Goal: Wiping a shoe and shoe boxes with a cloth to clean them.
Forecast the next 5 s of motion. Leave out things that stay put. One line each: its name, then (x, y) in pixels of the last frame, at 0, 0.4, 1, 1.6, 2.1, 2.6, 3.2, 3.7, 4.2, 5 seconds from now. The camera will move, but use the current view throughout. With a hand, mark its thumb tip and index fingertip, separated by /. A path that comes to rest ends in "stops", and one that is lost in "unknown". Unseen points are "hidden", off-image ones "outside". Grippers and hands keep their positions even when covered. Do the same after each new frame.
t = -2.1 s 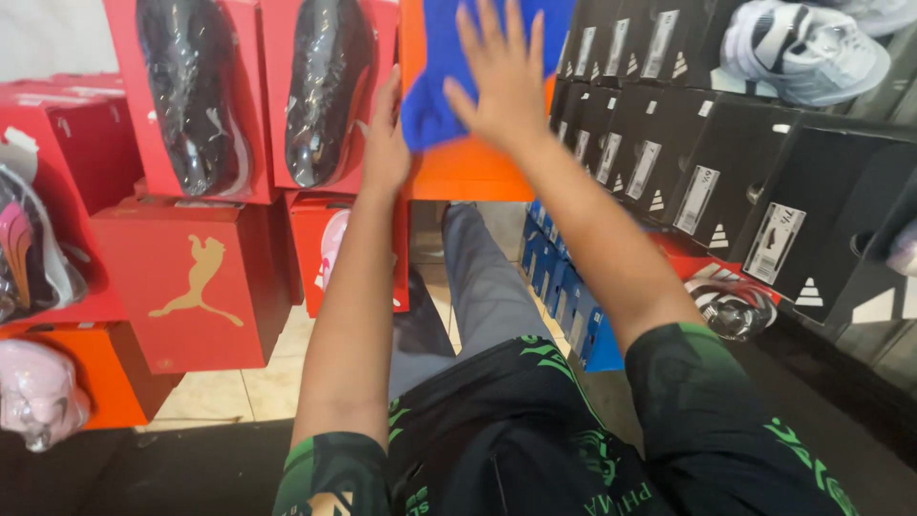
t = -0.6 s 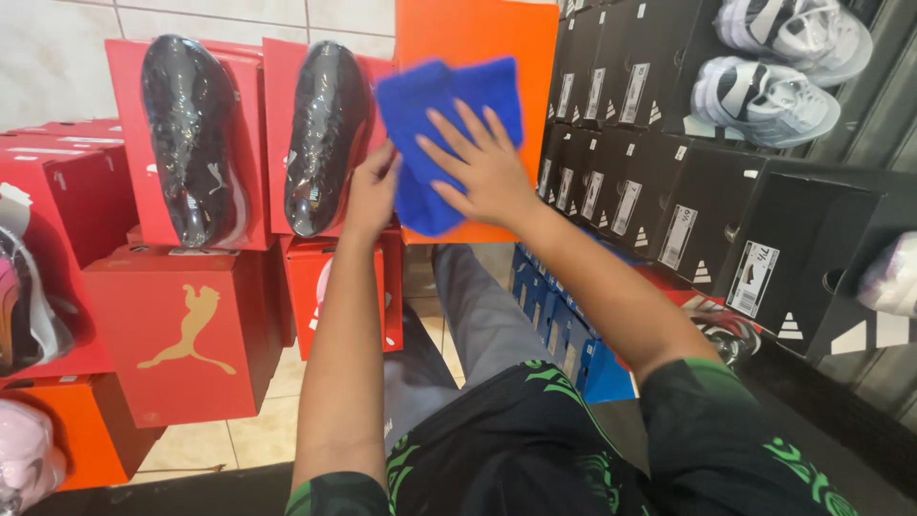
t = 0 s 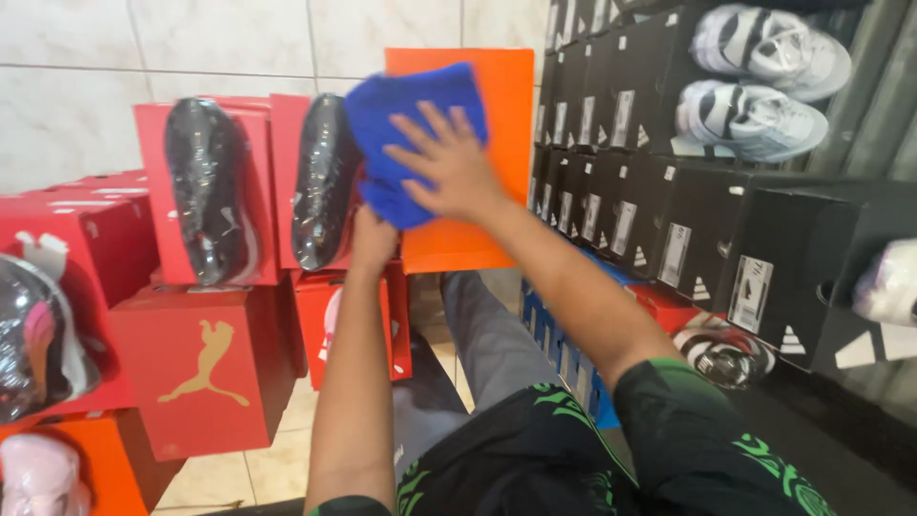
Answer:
blue cloth: (413, 136) (427, 79) (454, 110) (421, 129) (454, 179) (459, 218) (451, 143) (427, 93) (426, 125) (424, 110)
left hand: (405, 191)/(401, 176) (406, 189)/(402, 175) (409, 183)/(406, 160) (402, 186)/(396, 157) (373, 182)/(365, 153) (513, 260)/(516, 218) (452, 119)/(410, 82) (402, 46)/(397, 28) (396, 82)/(393, 66) (396, 69)/(394, 53)
right hand: (411, 173)/(393, 139) (411, 121)/(402, 59) (439, 162)/(419, 116) (436, 179)/(407, 133) (466, 214)/(442, 194) (492, 115)/(476, 92) (502, 107)/(509, 65) (469, 136)/(465, 73) (459, 127)/(464, 78) (461, 125)/(466, 77)

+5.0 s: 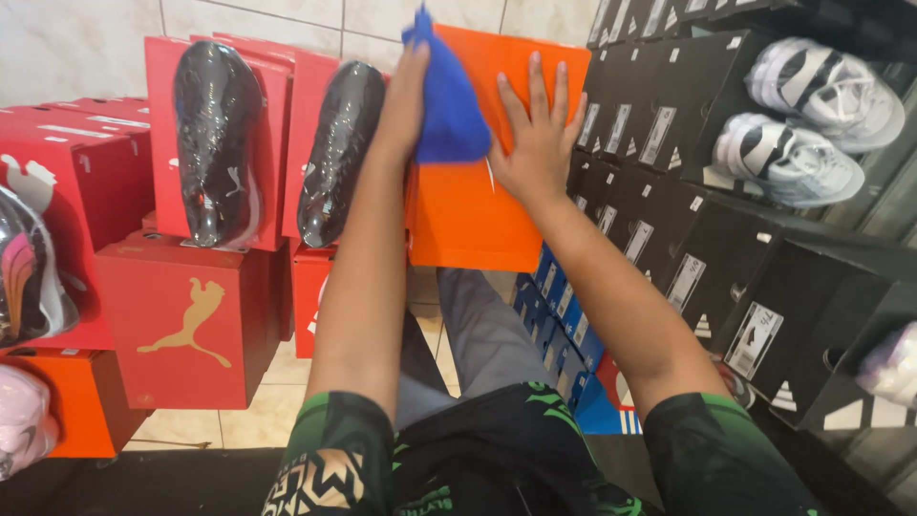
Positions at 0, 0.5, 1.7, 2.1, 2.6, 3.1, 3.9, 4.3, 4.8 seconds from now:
blue cloth: (447, 100) (435, 246) (466, 60) (447, 189) (515, 270) (647, 125) (729, 208) (634, 122) (615, 107)
orange Nike shoe box: (490, 155) (490, 155) (490, 155) (490, 155) (535, 158) (592, 169) (550, 159) (569, 167) (585, 161)
left hand: (423, 54)/(423, 32) (413, 217)/(407, 195) (512, 8)/(483, 12) (423, 166)/(411, 144) (483, 261)/(490, 220) (656, 130)/(664, 82) (673, 218)/(682, 173) (637, 170)/(648, 126) (655, 131)/(654, 94)
right hand: (484, 124)/(498, 74) (484, 126)/(497, 78) (520, 120)/(569, 65) (523, 117)/(569, 66) (697, 194)/(675, 132) (729, 276)/(722, 194) (653, 275)/(675, 221) (671, 272)/(698, 202) (682, 269)/(698, 196)

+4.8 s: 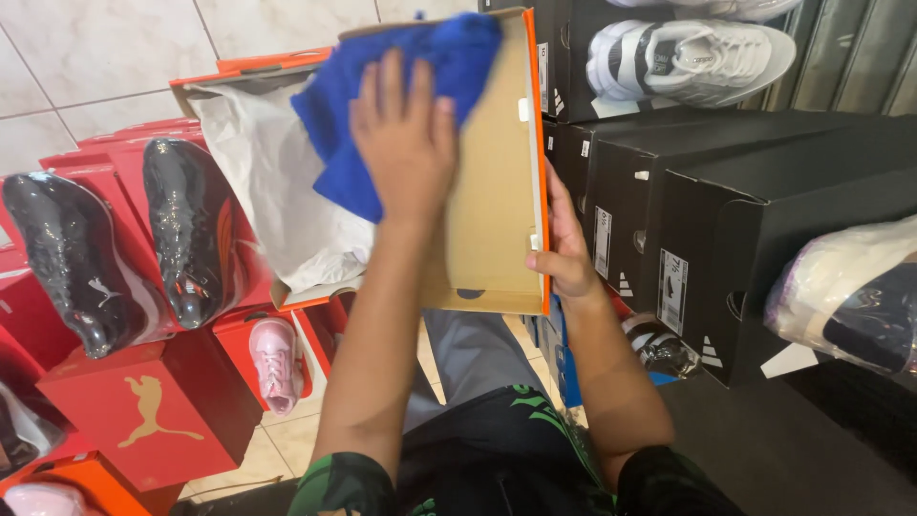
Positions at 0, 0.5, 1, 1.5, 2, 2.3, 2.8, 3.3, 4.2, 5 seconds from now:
blue cloth: (401, 100) (408, 97) (405, 111) (438, 226) (463, 249) (458, 117) (457, 189) (468, 115) (464, 126) (435, 131)
left hand: (459, 109)/(438, 69) (461, 120)/(459, 80) (467, 142)/(464, 111) (470, 269)/(497, 246) (502, 293)/(513, 275) (508, 173)/(509, 127) (493, 249)/(508, 207) (526, 162)/(519, 126) (503, 181)/(513, 137) (487, 188)/(495, 137)
right hand: (526, 258)/(541, 162) (531, 255)/(545, 164) (536, 258)/(549, 168) (544, 270)/(554, 175) (541, 271)/(553, 181) (543, 269)/(550, 185) (548, 267)/(551, 196) (544, 263)/(546, 183) (547, 282)/(555, 191) (538, 272)/(537, 187)

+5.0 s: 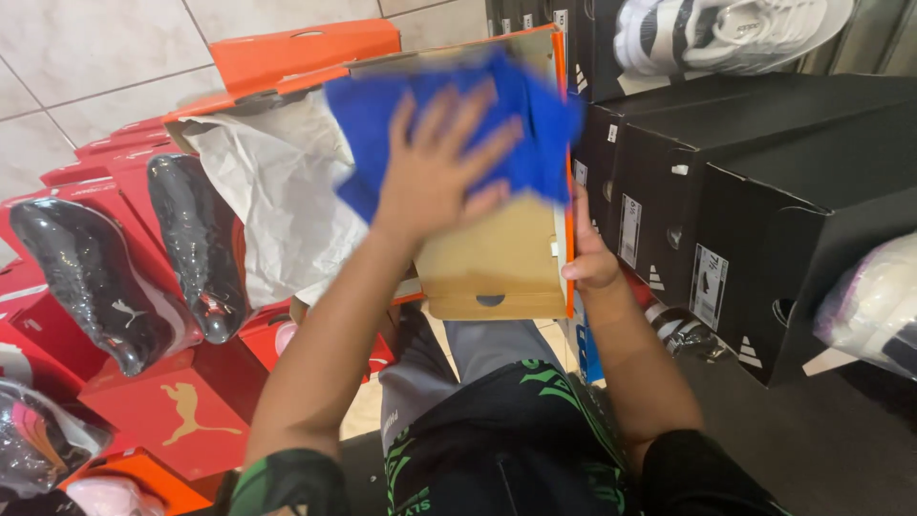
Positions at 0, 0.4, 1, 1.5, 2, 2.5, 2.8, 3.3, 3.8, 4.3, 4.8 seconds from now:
blue cloth: (451, 132) (478, 170) (460, 185) (466, 202) (479, 243) (307, 437) (294, 417) (295, 362) (316, 341) outside outside
orange Nike shoe box: (394, 186) (393, 189) (391, 193) (388, 196) (386, 191) (281, 303) (310, 239) (296, 244) (322, 232) (432, 422) (516, 506)
left hand: (510, 191)/(517, 135) (529, 226)/(534, 179) (485, 228)/(510, 190) (509, 239)/(524, 209) (507, 281)/(516, 258) (281, 458)/(311, 431) (265, 420)/(287, 417) (273, 342)/(252, 310) (297, 298)/(302, 292) outside/(367, 495) outside/(454, 463)
right hand: (565, 273)/(561, 180) (568, 273)/(559, 164) (565, 279)/(572, 183) (565, 273)/(558, 188) (561, 283)/(568, 181) (289, 373)/(287, 306) (279, 307)/(233, 260) (410, 252)/(413, 213) (391, 296)/(413, 235) (483, 472)/(503, 417) outside/(559, 498)

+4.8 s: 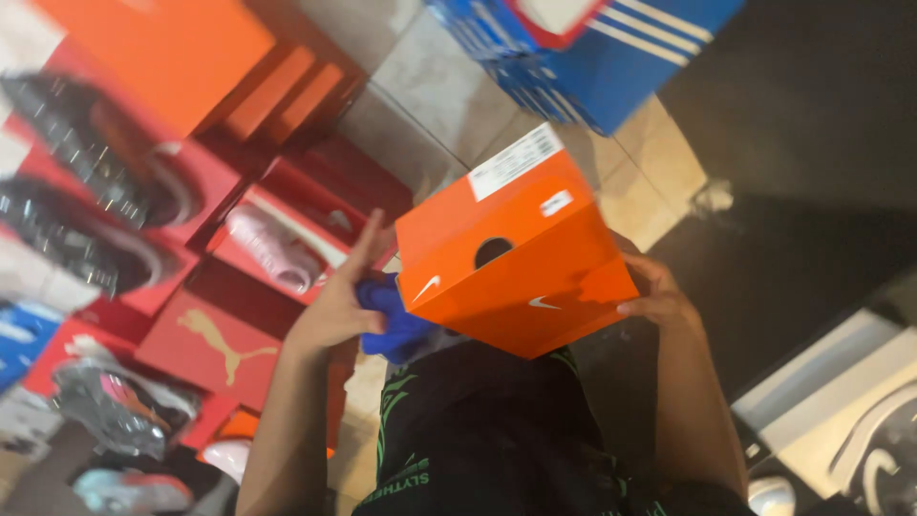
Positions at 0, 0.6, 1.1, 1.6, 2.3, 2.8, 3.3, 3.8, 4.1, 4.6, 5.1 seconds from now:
blue cloth: (394, 318) (515, 264) (545, 263) (552, 212) (524, 166) (547, 150) (550, 152) (537, 165) (539, 212) (629, 267) (441, 355)
orange Nike shoe box: (513, 251) (703, 219) (632, 166) (612, 128) (598, 114) (608, 107) stops
left hand: (387, 330)/(379, 212) (555, 260)/(545, 200) (565, 219)/(548, 213) (570, 176)/(556, 178) (537, 136)/(521, 121) (562, 118)/(549, 103) (565, 120)/(548, 112) (549, 137)/(527, 131) (553, 170)/(541, 181) (600, 223)/(605, 228) (424, 355)/(399, 326)
right hand: (613, 309)/(610, 250) (701, 260)/(686, 216) (636, 241)/(645, 237) (582, 167)/(576, 176) (576, 155)/(576, 162) (581, 148)/(582, 151) (588, 143)/(588, 145) (593, 154)/(587, 168) (570, 207)/(555, 205) (657, 292)/(643, 249) (519, 376)/(496, 314)

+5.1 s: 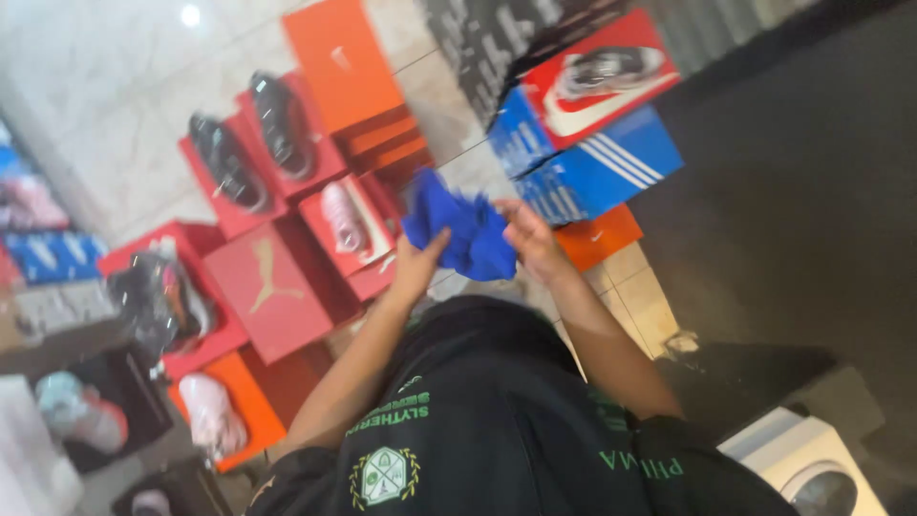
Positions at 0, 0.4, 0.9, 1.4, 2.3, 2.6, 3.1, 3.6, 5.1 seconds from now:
blue cloth: (461, 229) (393, 181) (352, 1) (327, 41) (355, 72) (365, 68) (360, 70) (362, 72) (359, 85)
orange Nike shoe box: (341, 60) (341, 60) (346, 71) (361, 99) (380, 105) (379, 97) stops
left hand: (450, 234)/(439, 222) (383, 176)/(380, 176) (340, 107)/(357, 139) (365, 129)/(367, 143) (387, 137)/(386, 152) (385, 139)/(389, 150) (385, 139)/(384, 149) (389, 139)/(385, 146) (393, 145)/(386, 153)
right hand: (504, 230)/(499, 204) (414, 202)/(416, 187) outside (350, 87)/(342, 72) (352, 90)/(337, 66) (370, 87)/(351, 73) (358, 94)/(339, 75) (360, 96)/(343, 78) (353, 109)/(335, 94)

